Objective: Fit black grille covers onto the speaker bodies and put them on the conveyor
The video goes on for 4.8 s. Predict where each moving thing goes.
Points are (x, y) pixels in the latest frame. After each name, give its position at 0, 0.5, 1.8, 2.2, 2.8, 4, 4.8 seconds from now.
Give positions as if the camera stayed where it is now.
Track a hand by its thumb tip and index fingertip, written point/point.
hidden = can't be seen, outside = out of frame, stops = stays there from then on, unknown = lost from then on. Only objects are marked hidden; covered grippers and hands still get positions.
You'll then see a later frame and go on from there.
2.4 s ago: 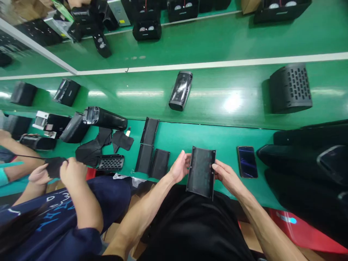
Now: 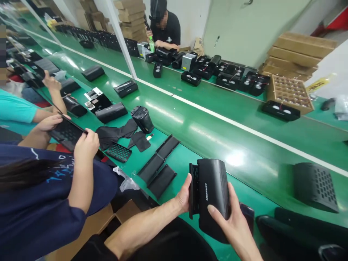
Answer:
black perforated grille cover: (194, 191) (195, 196) (206, 218) (201, 226) (204, 223) (202, 238) (199, 225)
black speaker body: (213, 197) (201, 193) (217, 203) (213, 210) (210, 218) (221, 214) (211, 219)
left hand: (189, 172)/(213, 184) (192, 175)/(211, 182) (194, 197)/(195, 171) (198, 198)/(193, 183) (201, 192)/(193, 191) (191, 213)/(190, 194) unknown

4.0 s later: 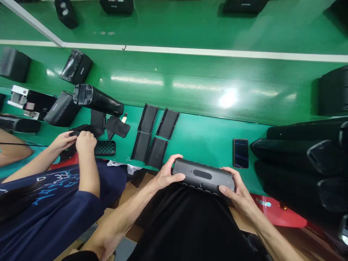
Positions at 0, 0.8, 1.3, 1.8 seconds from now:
black perforated grille cover: (201, 188) (199, 175) (200, 170) (200, 171)
right hand: (220, 183)/(222, 168) (212, 166)/(215, 168) (214, 163)/(213, 171) (214, 164)/(213, 167)

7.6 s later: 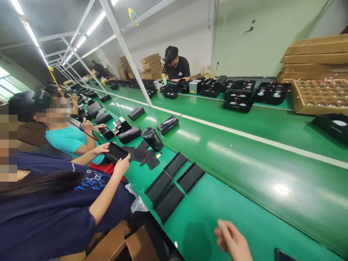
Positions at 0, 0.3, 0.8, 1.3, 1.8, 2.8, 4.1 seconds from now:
black perforated grille cover: (191, 178) (189, 177) (205, 210) (220, 240) (225, 252) (215, 245) (216, 242)
left hand: (180, 206)/(184, 208) (172, 210)/(176, 216) (193, 206)/(195, 199) (201, 205)/(204, 214) (204, 217)/(206, 223) (197, 228)/(203, 228) (193, 228)/(202, 220)
right hand: (213, 216)/(213, 220) (189, 183)/(193, 186) (209, 223)/(217, 238) outside outside outside (236, 258)/(237, 257)

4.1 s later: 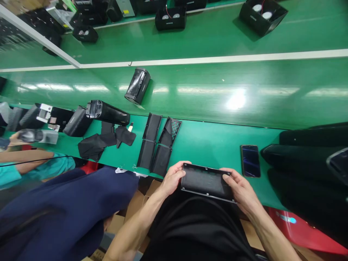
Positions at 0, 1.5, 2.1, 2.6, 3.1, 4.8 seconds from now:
black perforated grille cover: (207, 183) (209, 184) (208, 184) (208, 183) (207, 182) (159, 157)
left hand: (186, 175)/(191, 164) (187, 178)/(190, 162) (187, 177)/(190, 163) (188, 181)/(191, 164) (186, 180)/(190, 162) (145, 149)/(170, 147)
right hand: (222, 174)/(221, 170) (226, 173)/(222, 170) (226, 173)/(222, 169) (227, 175)/(224, 168) (226, 173)/(223, 165) (159, 96)/(173, 95)

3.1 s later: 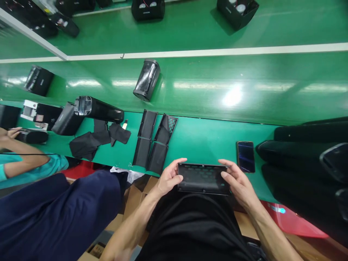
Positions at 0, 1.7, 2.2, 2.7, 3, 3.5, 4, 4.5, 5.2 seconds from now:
black perforated grille cover: (203, 179) (155, 156) (144, 158) (177, 157) (189, 162) (191, 167) (196, 167) (196, 161) (206, 187)
black speaker body: (147, 80) (142, 79) (146, 70) (217, 160) (189, 212) (159, 217) (172, 201) (177, 180) (200, 194)
left hand: (182, 178)/(186, 160) (140, 148)/(165, 145) (129, 156)/(157, 148) (162, 153)/(189, 148) (186, 161)/(202, 151) (191, 167)/(199, 149) (196, 163)/(204, 152) (193, 155)/(192, 146) (191, 165)/(186, 159)
right hand: (222, 170)/(219, 162) (154, 92)/(168, 91) (177, 78)/(179, 82) (247, 154)/(228, 143) (218, 170)/(231, 141) (208, 168)/(221, 140) (207, 166)/(222, 141) (209, 175)/(231, 154) (225, 180)/(221, 173)

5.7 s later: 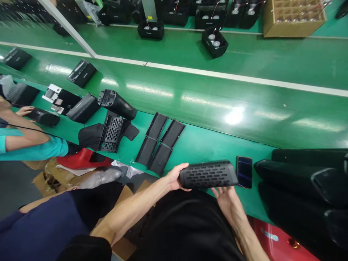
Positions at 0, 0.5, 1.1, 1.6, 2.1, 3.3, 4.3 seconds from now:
black perforated grille cover: (208, 175) (201, 197) (210, 205) (209, 196) (207, 192) (204, 191) (200, 190)
black speaker body: (208, 176) (206, 187) (214, 195) (212, 191) (207, 190) (204, 191) (203, 183)
left hand: (189, 163)/(192, 172) (200, 182)/(201, 163) (194, 190)/(194, 170) (198, 179)/(194, 167) (197, 173)/(192, 171) (206, 176)/(191, 174) (192, 172)/(190, 166)
right hand: (225, 184)/(221, 171) (220, 212)/(214, 173) (230, 208)/(233, 191) (230, 192)/(228, 182) (223, 186)/(224, 185) (219, 183)/(218, 182) (209, 192)/(206, 174)

